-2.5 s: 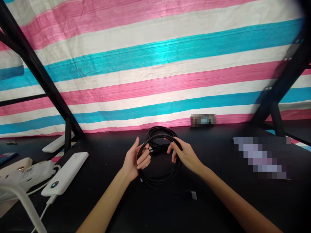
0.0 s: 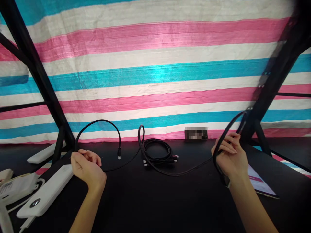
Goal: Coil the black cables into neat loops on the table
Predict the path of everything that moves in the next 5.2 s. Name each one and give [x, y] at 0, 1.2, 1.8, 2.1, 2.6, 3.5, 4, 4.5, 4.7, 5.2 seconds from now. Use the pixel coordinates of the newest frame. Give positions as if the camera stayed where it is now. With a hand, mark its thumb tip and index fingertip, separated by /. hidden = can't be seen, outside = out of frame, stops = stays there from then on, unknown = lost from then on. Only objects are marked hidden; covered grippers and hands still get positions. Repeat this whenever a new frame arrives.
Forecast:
black HDMI cable: [155, 165] [149, 167] [157, 168] [156, 167] [156, 176] [161, 163] [165, 156] [166, 155] [163, 155] [159, 168]
left hand: [76, 150]/[86, 154] [102, 148]/[112, 152] [136, 151]/[142, 153] [148, 160]/[144, 156] [145, 158]/[147, 165] [150, 162]/[142, 153] [151, 165]/[139, 156] [158, 171]/[167, 175] [150, 160]/[155, 164] [143, 156]/[144, 168]
right hand: [235, 138]/[240, 135] [174, 148]/[170, 156] [175, 147]/[171, 146] [171, 148]/[167, 143] [163, 158]/[164, 147] [175, 149]/[171, 151] [185, 145]/[180, 146] [189, 144]/[184, 143] [184, 145]/[178, 146] [167, 151]/[166, 145]

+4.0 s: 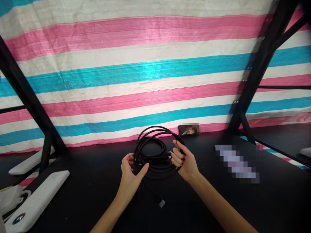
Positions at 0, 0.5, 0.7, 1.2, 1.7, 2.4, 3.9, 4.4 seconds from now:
black HDMI cable: [158, 154] [159, 153] [156, 153] [153, 166] [154, 172] [146, 164] [146, 157] [151, 162]
left hand: [145, 164]/[133, 156] [151, 169]/[161, 173] [143, 159]/[148, 162] [136, 156]/[138, 168] [139, 158]/[141, 168] [131, 156]/[122, 172] [140, 161]/[138, 159] [145, 167]/[142, 161]
right hand: [177, 142]/[173, 143] [180, 140]/[175, 140] [175, 141]/[170, 142] [160, 148]/[159, 142] [161, 148]/[158, 146] [154, 156]/[155, 158] [153, 158]/[153, 162] [160, 150]/[160, 143]

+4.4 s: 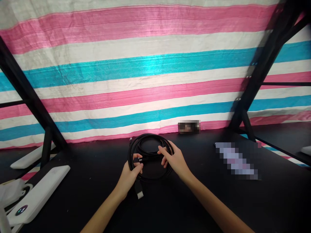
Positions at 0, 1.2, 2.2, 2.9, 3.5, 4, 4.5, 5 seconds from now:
black HDMI cable: [151, 159] [152, 167] [151, 169] [152, 179] [151, 181] [151, 178] stops
left hand: [145, 163]/[142, 157] [140, 154]/[141, 158] [139, 154]/[142, 155] [137, 152]/[139, 164] [142, 158]/[133, 168] [142, 159]/[131, 171] [142, 160]/[133, 169] [142, 161]/[134, 168]
right hand: [160, 146]/[160, 140] [160, 145]/[159, 150] [159, 146]/[155, 145] unknown

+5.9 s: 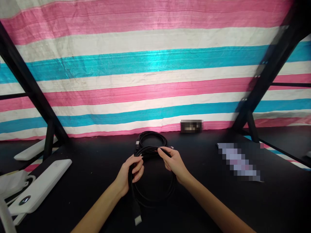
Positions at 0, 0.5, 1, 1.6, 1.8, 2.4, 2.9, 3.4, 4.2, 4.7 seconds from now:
black HDMI cable: [153, 175] [153, 169] [153, 166] [152, 162] [148, 158] [147, 150] [147, 147] [146, 148] [153, 160] [154, 162]
left hand: [142, 156]/[135, 166] [143, 159]/[144, 166] [143, 160]/[143, 165] [139, 153]/[139, 158] [134, 151]/[134, 155] [138, 152]/[136, 155] [138, 151]/[138, 164] [136, 155]/[137, 151] [140, 161]/[142, 165] [140, 163]/[143, 168]
right hand: [157, 148]/[155, 150] [162, 144]/[159, 147] [163, 143]/[161, 147] [161, 145]/[159, 146] [156, 151]/[157, 152] [154, 151]/[150, 157] [158, 150]/[155, 153] [157, 152]/[154, 154] [160, 146]/[161, 136] [163, 144]/[161, 138]

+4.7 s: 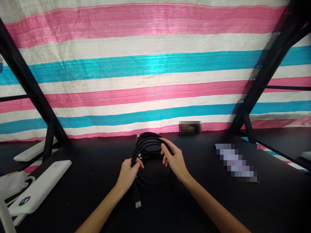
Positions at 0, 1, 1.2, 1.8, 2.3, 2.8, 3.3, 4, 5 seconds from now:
black HDMI cable: [153, 162] [153, 168] [153, 169] [153, 171] [154, 176] [151, 176] [143, 162] [151, 160] [148, 155]
left hand: [139, 164]/[142, 168] [141, 158]/[141, 158] [141, 157]/[141, 158] [143, 155]/[139, 154] [142, 152]/[140, 160] [142, 153]/[132, 168] [129, 150]/[121, 164] [144, 160]/[147, 171] [140, 157]/[143, 163]
right hand: [162, 145]/[160, 139] [160, 146]/[156, 146] [159, 147]/[156, 146] [158, 148]/[155, 145] [156, 151]/[154, 150] [154, 152]/[152, 152] [150, 156]/[148, 156] [161, 148]/[160, 149] [159, 150]/[156, 148]

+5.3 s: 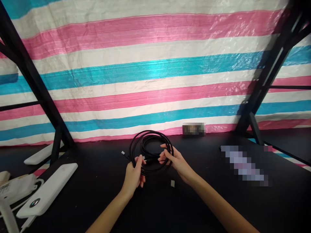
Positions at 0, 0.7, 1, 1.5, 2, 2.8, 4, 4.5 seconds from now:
black HDMI cable: [151, 153] [158, 172] [159, 178] [160, 178] [160, 178] [157, 180] [157, 180] [148, 164]
left hand: [144, 155]/[146, 164] [146, 155]/[146, 169] [148, 158]/[148, 174] [149, 158]/[150, 176] [144, 154]/[147, 173] [144, 154]/[143, 169] [147, 160]/[134, 172] [133, 153]/[126, 168]
right hand: [164, 149]/[161, 147] [165, 146]/[162, 143] [162, 150]/[159, 148] [164, 149]/[161, 152] [163, 149]/[161, 151] [160, 154]/[157, 148] [161, 150]/[162, 160] [156, 158]/[163, 167]

